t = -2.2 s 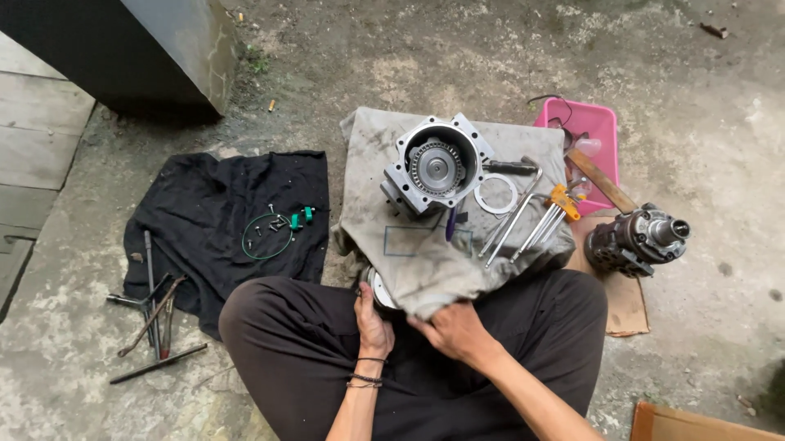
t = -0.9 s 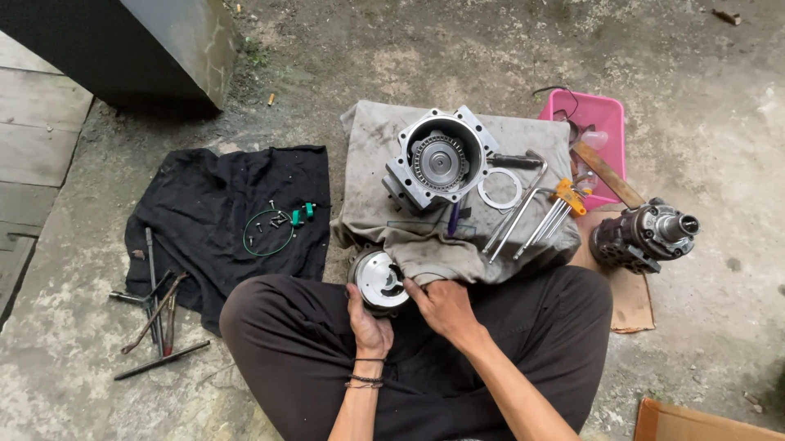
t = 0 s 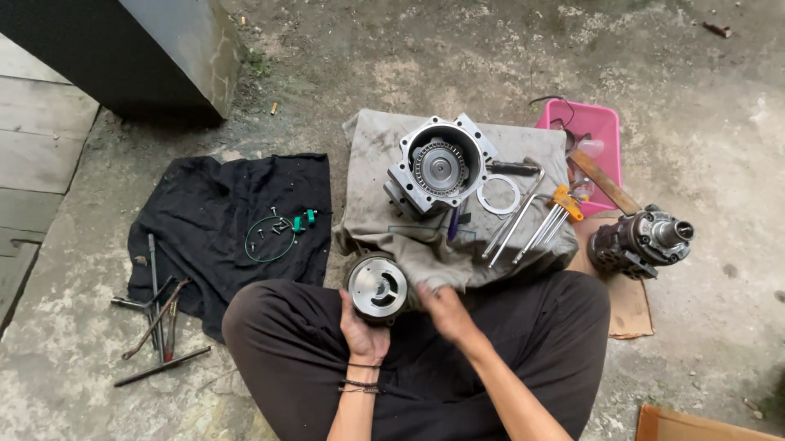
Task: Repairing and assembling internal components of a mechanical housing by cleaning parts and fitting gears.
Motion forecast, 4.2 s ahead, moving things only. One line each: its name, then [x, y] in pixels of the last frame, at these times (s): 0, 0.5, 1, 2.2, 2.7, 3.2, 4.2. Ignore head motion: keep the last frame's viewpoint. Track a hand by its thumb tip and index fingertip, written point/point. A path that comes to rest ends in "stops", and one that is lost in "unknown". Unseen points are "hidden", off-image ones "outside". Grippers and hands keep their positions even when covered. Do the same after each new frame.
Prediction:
round metal rotor with shaft: [377, 288] [372, 293] [371, 295] [396, 299] [400, 299] [406, 300] [392, 318]
left hand: [342, 292]/[367, 274] [352, 294]/[368, 278] [349, 292]/[365, 282] [398, 318]/[386, 292] [412, 320]/[374, 269] [405, 331]/[389, 273] [387, 324]/[380, 305]
right hand: [420, 286]/[428, 310] [406, 301]/[424, 319] [399, 302]/[418, 328] [430, 298]/[423, 291] [421, 293]/[419, 273] [421, 284]/[419, 258] [416, 308]/[415, 307]

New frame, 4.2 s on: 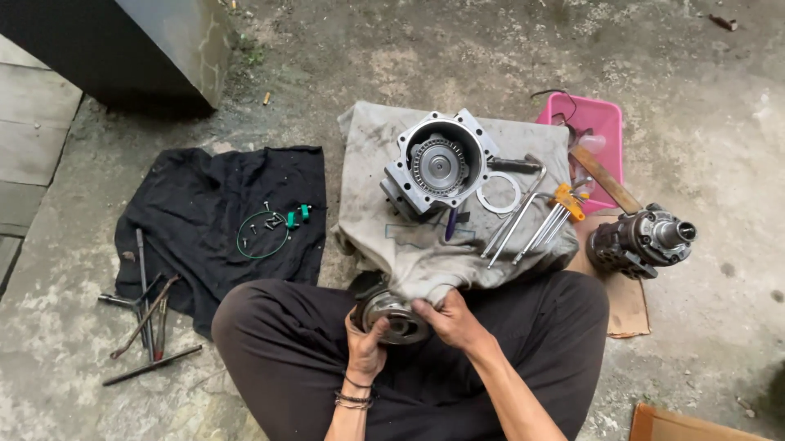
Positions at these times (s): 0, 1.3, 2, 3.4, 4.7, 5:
round metal rotor with shaft: [392, 315] [354, 294] [359, 289] [363, 287] [385, 296] [390, 289]
stained light grey cloth: [454, 205] [457, 209] [454, 209] [456, 197] [463, 192] [463, 193]
left hand: [387, 321]/[379, 301] [327, 298]/[350, 280] [336, 289]/[355, 279] [343, 289]/[360, 278] [350, 303]/[350, 280] [405, 300]/[380, 260]
right hand: [417, 306]/[416, 304] [397, 323]/[401, 317] [383, 310]/[412, 333] [391, 288]/[398, 294] [404, 266]/[396, 252] [394, 261]/[389, 253]

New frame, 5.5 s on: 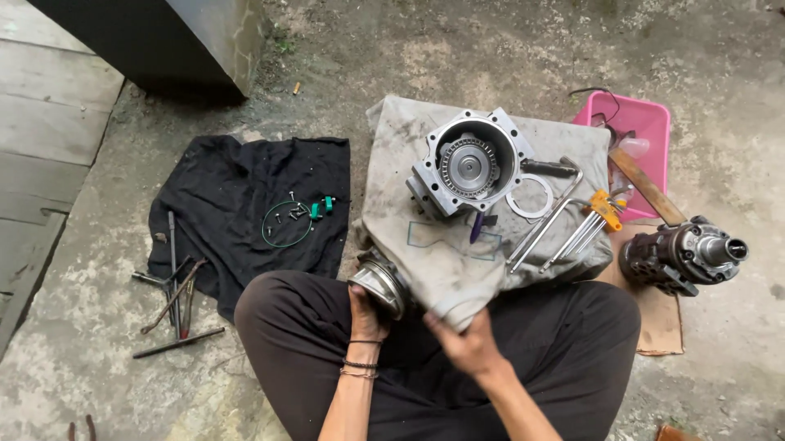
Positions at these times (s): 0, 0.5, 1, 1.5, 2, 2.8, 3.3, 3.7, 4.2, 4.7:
round metal rotor with shaft: [379, 285] [379, 277] [378, 283] [373, 281] [368, 277] stops
left hand: [353, 292]/[365, 262] [371, 291]/[365, 256] [364, 290]/[371, 264] [346, 288]/[371, 264] [338, 287]/[377, 261] [343, 290]/[367, 284] [358, 285]/[357, 266] [347, 293]/[367, 281] [352, 290]/[374, 276] [342, 287]/[375, 266]
right hand: [432, 320]/[428, 300] [402, 300]/[405, 288] [407, 314]/[411, 300] [423, 328]/[420, 309] [399, 325]/[400, 306] [400, 328]/[404, 309] [401, 314]/[399, 298] [408, 322]/[405, 307] [403, 315]/[405, 310] [396, 321]/[401, 301]

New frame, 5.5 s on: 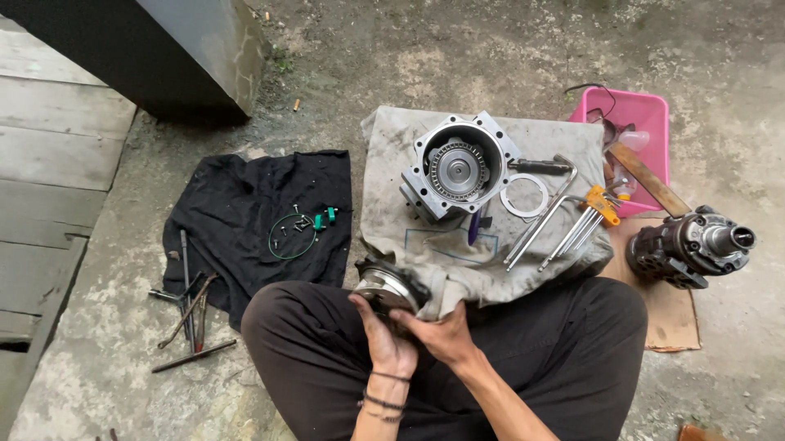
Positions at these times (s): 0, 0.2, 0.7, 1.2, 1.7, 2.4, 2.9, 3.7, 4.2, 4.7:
round metal rotor with shaft: [390, 289] [397, 293] [391, 294] [383, 297] [378, 289] [380, 295] [383, 297] [368, 282] [374, 282] [380, 286]
left hand: [352, 302]/[388, 279] [374, 309]/[385, 291] [397, 309]/[375, 279] [361, 296]/[365, 270] [382, 294]/[365, 273] [377, 297]/[377, 280] [348, 293]/[372, 276] [340, 285]/[365, 269] [344, 284]/[367, 272] [356, 290]/[380, 277]
right hand: [395, 317]/[403, 299] [407, 298]/[417, 266] [402, 305]/[410, 284] [433, 333]/[437, 309] [411, 309]/[416, 292] [412, 311]/[414, 292] [500, 283]/[486, 260] [408, 314]/[411, 297] [412, 321]/[414, 305] [418, 316]/[415, 304]

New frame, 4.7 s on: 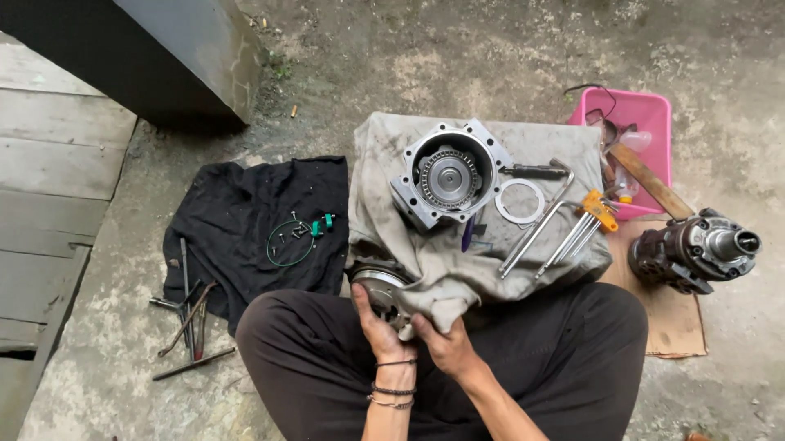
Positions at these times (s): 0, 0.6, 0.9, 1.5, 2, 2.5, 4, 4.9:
round metal rotor with shaft: [379, 289] [379, 297] [378, 295] [395, 291] [398, 286] [374, 289] [382, 290] [376, 294]
left hand: [355, 294]/[379, 280] [351, 295]/[376, 278] [349, 293]/[371, 275] [368, 294]/[400, 273] [393, 284]/[387, 267] [333, 266]/[370, 257] [359, 285]/[374, 276] [337, 257]/[373, 250]
right hand: [416, 320]/[413, 307] [419, 330]/[419, 312] [421, 340]/[425, 321] [406, 331]/[429, 277] [412, 326]/[431, 278] [423, 337]/[434, 317] [412, 327]/[423, 303] [414, 340]/[425, 312]

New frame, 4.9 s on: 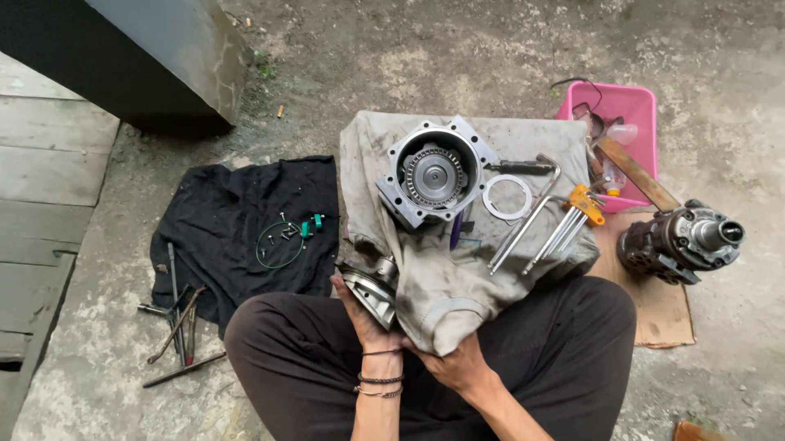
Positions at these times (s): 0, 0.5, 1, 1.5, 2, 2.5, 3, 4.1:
round metal rotor with shaft: [369, 292] [379, 291] [382, 294] [398, 284] [399, 288] [379, 295] [377, 293] [378, 271]
left hand: [329, 255]/[366, 249] [349, 281]/[386, 256] [340, 280]/[375, 269] [364, 287]/[399, 266] [368, 287]/[381, 259] [334, 273]/[363, 277] [336, 273]/[355, 277] [345, 262]/[359, 253]
right hand: [407, 337]/[418, 309] [417, 345]/[427, 317] [456, 317]/[455, 295] [427, 304]/[457, 275] [430, 306]/[449, 299] [447, 341]/[457, 324] [436, 347]/[447, 319] [395, 338]/[414, 308]

